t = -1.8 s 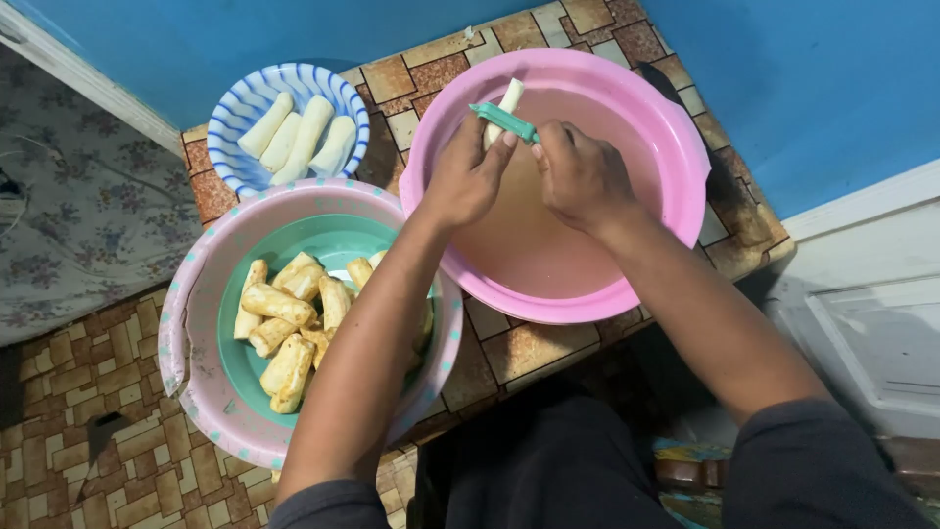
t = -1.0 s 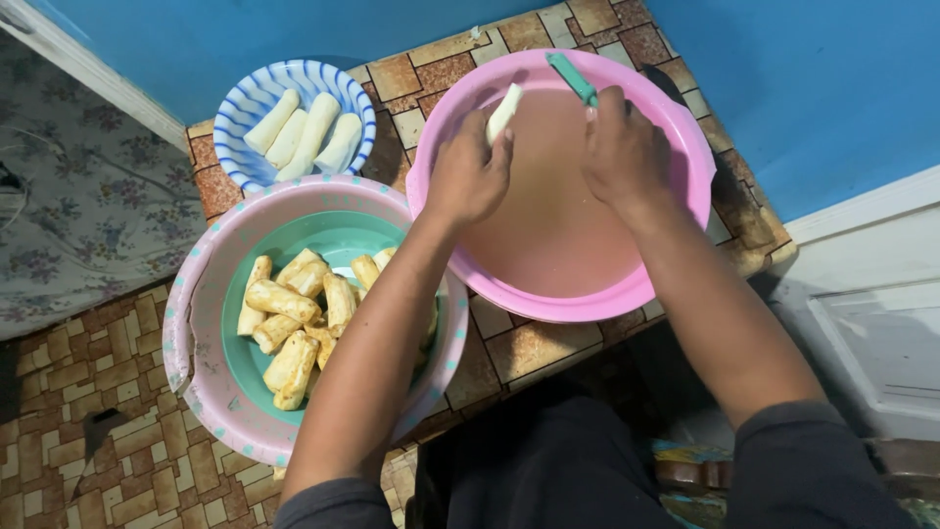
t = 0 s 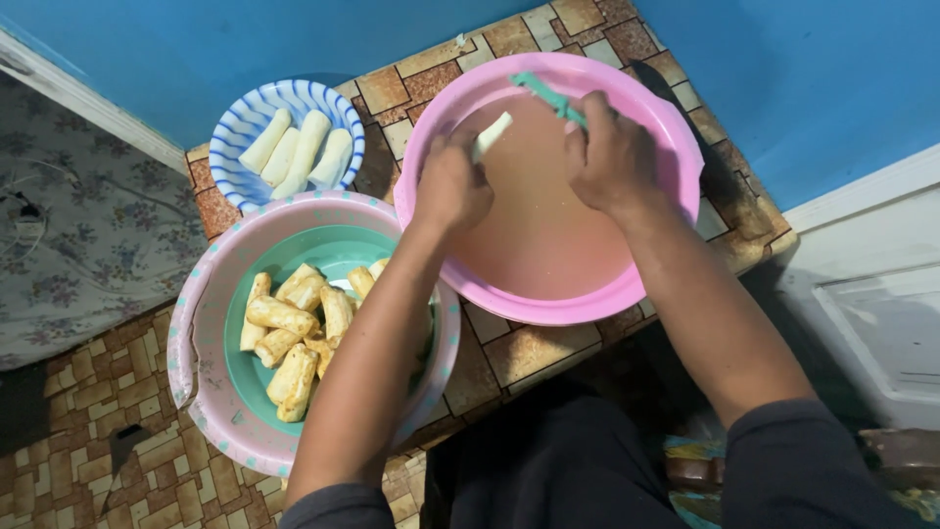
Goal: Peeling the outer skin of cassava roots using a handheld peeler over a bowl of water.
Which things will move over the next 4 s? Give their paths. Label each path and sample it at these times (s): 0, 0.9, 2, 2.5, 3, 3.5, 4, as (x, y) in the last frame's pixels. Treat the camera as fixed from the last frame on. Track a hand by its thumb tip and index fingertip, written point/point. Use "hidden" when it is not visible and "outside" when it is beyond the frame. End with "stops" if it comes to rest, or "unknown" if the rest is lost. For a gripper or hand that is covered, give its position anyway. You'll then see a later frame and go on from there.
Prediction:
peeled white cassava root: (489, 137) (501, 150) (486, 103) (498, 103) (494, 108) stops
teal handheld peeler: (555, 100) (530, 131) (530, 113) (504, 130) (503, 118) (520, 116) (512, 115)
left hand: (476, 173)/(478, 127) (490, 150)/(505, 138) (489, 142)/(487, 122) (496, 140)/(493, 142) (492, 129)/(490, 108) (487, 139)/(480, 141) (496, 124)/(495, 123)
right hand: (574, 128)/(577, 116) (545, 148)/(527, 101) (560, 136)/(552, 132) (534, 148)/(527, 142) (536, 140)/(528, 123) (540, 139)/(539, 136) (541, 136)/(538, 130)

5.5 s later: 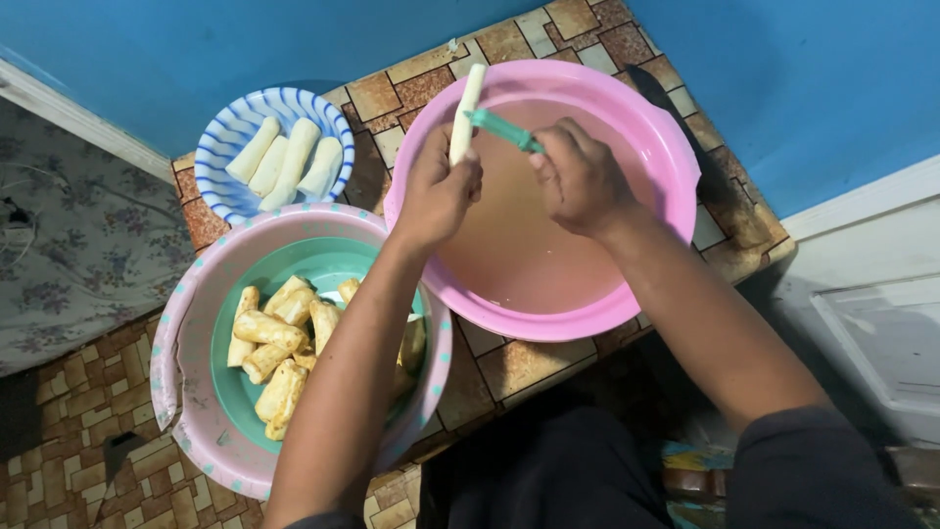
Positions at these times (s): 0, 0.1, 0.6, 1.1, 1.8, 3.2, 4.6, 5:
peeled white cassava root: (466, 115) (464, 114) (487, 124) (487, 127) (487, 127) (507, 180) (475, 125) (484, 138)
teal handheld peeler: (508, 131) (496, 145) (496, 151) (520, 132) (522, 131) (580, 94) (498, 143) (505, 122)
left hand: (472, 159)/(478, 137) (473, 173)/(475, 137) (480, 179)/(486, 185) (484, 184)/(498, 151) (475, 183)/(499, 160) (478, 200)/(467, 170) (472, 150)/(480, 158) (482, 159)/(489, 163)
right hand: (537, 155)/(533, 148) (526, 166)/(523, 158) (528, 166)/(526, 155) (547, 152)/(549, 148) (545, 155)/(556, 153) (593, 119)/(611, 109) (533, 166)/(523, 149) (544, 149)/(534, 136)

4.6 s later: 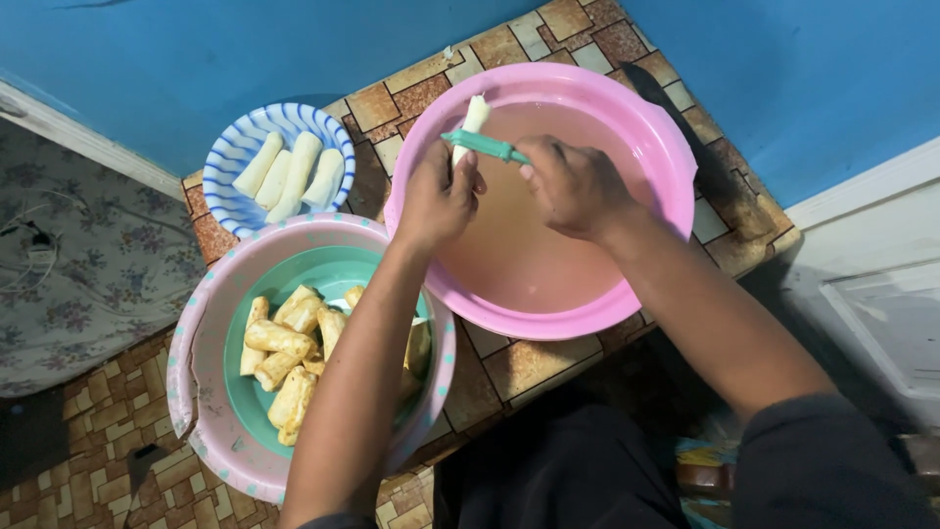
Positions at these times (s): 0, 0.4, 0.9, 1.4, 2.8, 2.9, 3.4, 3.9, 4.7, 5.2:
peeled white cassava root: (468, 131) (478, 142) (481, 137) (480, 143) (479, 147) (485, 146) (479, 138) (486, 141) (479, 143) (483, 152)
teal handheld peeler: (491, 147) (497, 126) (482, 149) (499, 125) (502, 130) (523, 104) (490, 152) (489, 157) (491, 149) (542, 125)
left hand: (466, 154)/(475, 162) (477, 163)/(484, 167) (477, 161)/(484, 164) (476, 166)/(482, 172) (476, 168)/(479, 173) (480, 173)/(487, 176) (468, 162)/(484, 169) (476, 170)/(487, 175) (478, 168)/(484, 177) (478, 181)/(472, 177)
right hand: (527, 168)/(515, 151) (536, 151)/(526, 138) (523, 169)/(512, 153) (542, 146)/(530, 134) (541, 150)/(537, 146) (556, 135)/(551, 122) (532, 165)/(523, 160) (528, 171)/(524, 166) (529, 174)/(529, 163) (565, 146)/(572, 132)

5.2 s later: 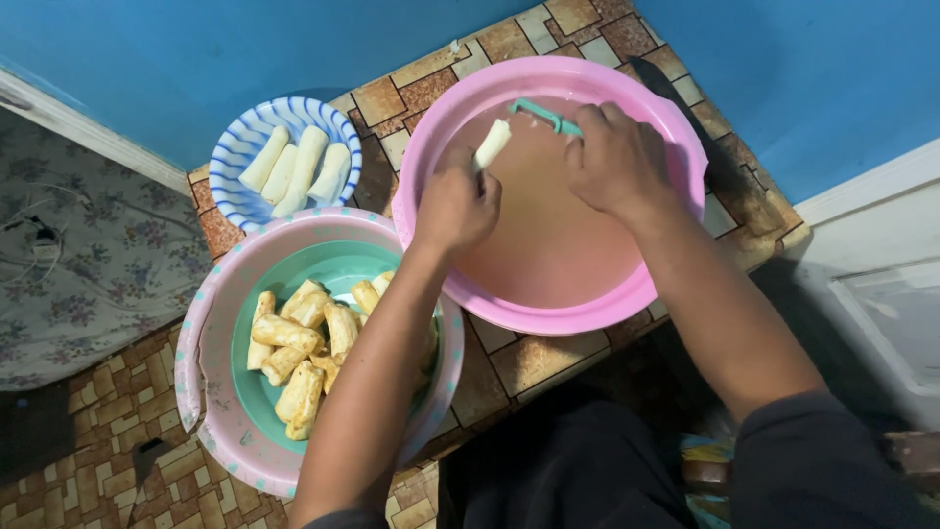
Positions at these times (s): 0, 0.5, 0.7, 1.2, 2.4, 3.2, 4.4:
peeled white cassava root: (491, 145) (506, 186) (501, 167) (485, 133) (483, 144) (485, 131) (491, 136)
teal handheld peeler: (551, 118) (555, 141) (562, 102) (497, 151) (548, 102) (515, 140) (508, 142)
left hand: (485, 175)/(479, 171) (481, 205)/(487, 189) (497, 198)/(485, 183) (484, 162)/(485, 173) (480, 171)/(481, 172) (480, 159)/(489, 153) (484, 160)/(503, 160)
right hand: (574, 139)/(581, 125) (577, 157)/(583, 146) (584, 128)/(585, 109) (533, 167)/(524, 157) (579, 131)/(576, 113) (548, 153)/(547, 144) (541, 160)/(550, 158)

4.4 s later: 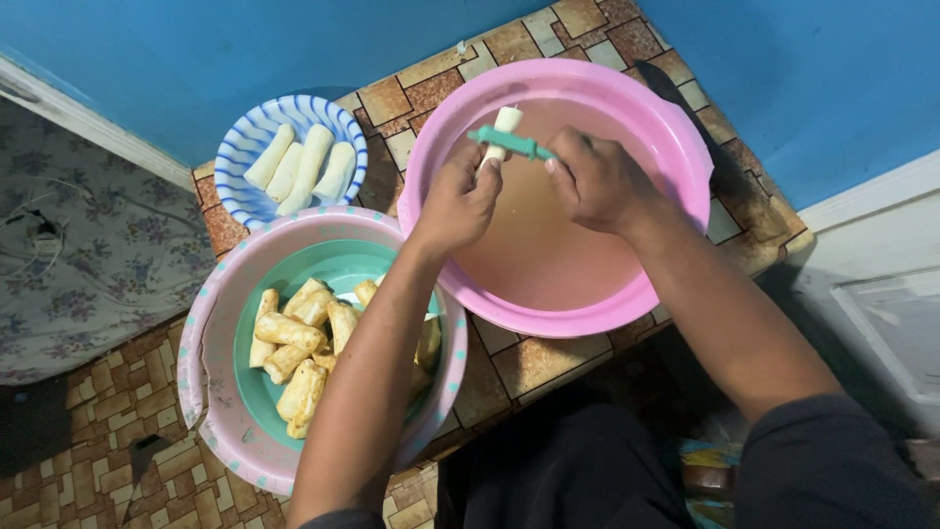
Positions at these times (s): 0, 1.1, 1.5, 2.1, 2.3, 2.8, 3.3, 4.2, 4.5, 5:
peeled white cassava root: (499, 138) (499, 136) (505, 141) (498, 147) (488, 150) (487, 143) (489, 143) (498, 135) (517, 195) (493, 136)
teal handheld peeler: (515, 144) (522, 135) (553, 99) (551, 97) (527, 127) (557, 85) (514, 133) (582, 90) (576, 149) (546, 110)
left hand: (492, 162)/(510, 163) (487, 158)/(510, 165) (488, 159)/(512, 174) (471, 165)/(495, 184) (469, 162)/(492, 181) (459, 157)/(485, 182) (467, 157)/(494, 180) (479, 149)/(493, 169) (497, 214)/(497, 198) (488, 169)/(479, 156)
right hand: (548, 163)/(557, 161) (557, 157)/(559, 151) (579, 133)/(592, 126) (581, 133)/(576, 120) (557, 153)/(557, 142) (582, 128)/(586, 114) (553, 154)/(553, 145) (603, 127)/(610, 106) (596, 162)/(607, 156) (579, 137)/(570, 126)

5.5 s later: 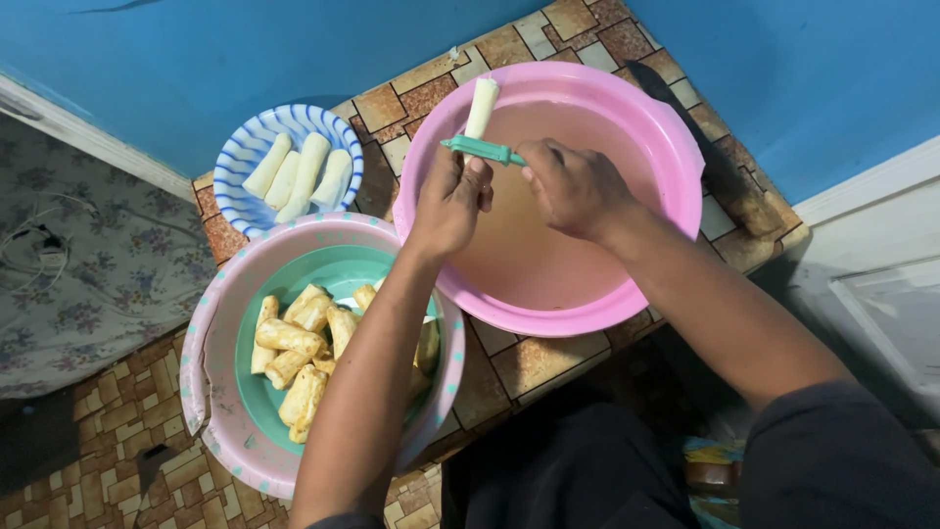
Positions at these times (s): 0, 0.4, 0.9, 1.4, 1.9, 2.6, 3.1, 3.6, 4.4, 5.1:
peeled white cassava root: (479, 118) (485, 122) (484, 126) (499, 168) (504, 170) (470, 136) (477, 148) (466, 128) (484, 193) (491, 210)
teal handheld peeler: (489, 150) (504, 128) (559, 80) (565, 143) (571, 98) (518, 114) (520, 120) (515, 124) (492, 229) (504, 226)
left hand: (477, 155)/(490, 168) (479, 159)/(495, 155) (481, 161)/(486, 161) (485, 203)/(478, 189) (495, 185)/(491, 172) (470, 152)/(450, 149) (476, 160)/(464, 158) (452, 147)/(451, 129) (463, 234)/(462, 222) (476, 249)/(463, 229)
right hand: (530, 170)/(521, 159) (548, 143)/(548, 145) (587, 129)/(586, 99) (589, 154)/(591, 145) (595, 123)/(597, 104) (545, 156)/(549, 139) (549, 161)/(551, 144) (544, 159)/(541, 134) (539, 227)/(537, 223) (545, 218)/(557, 218)

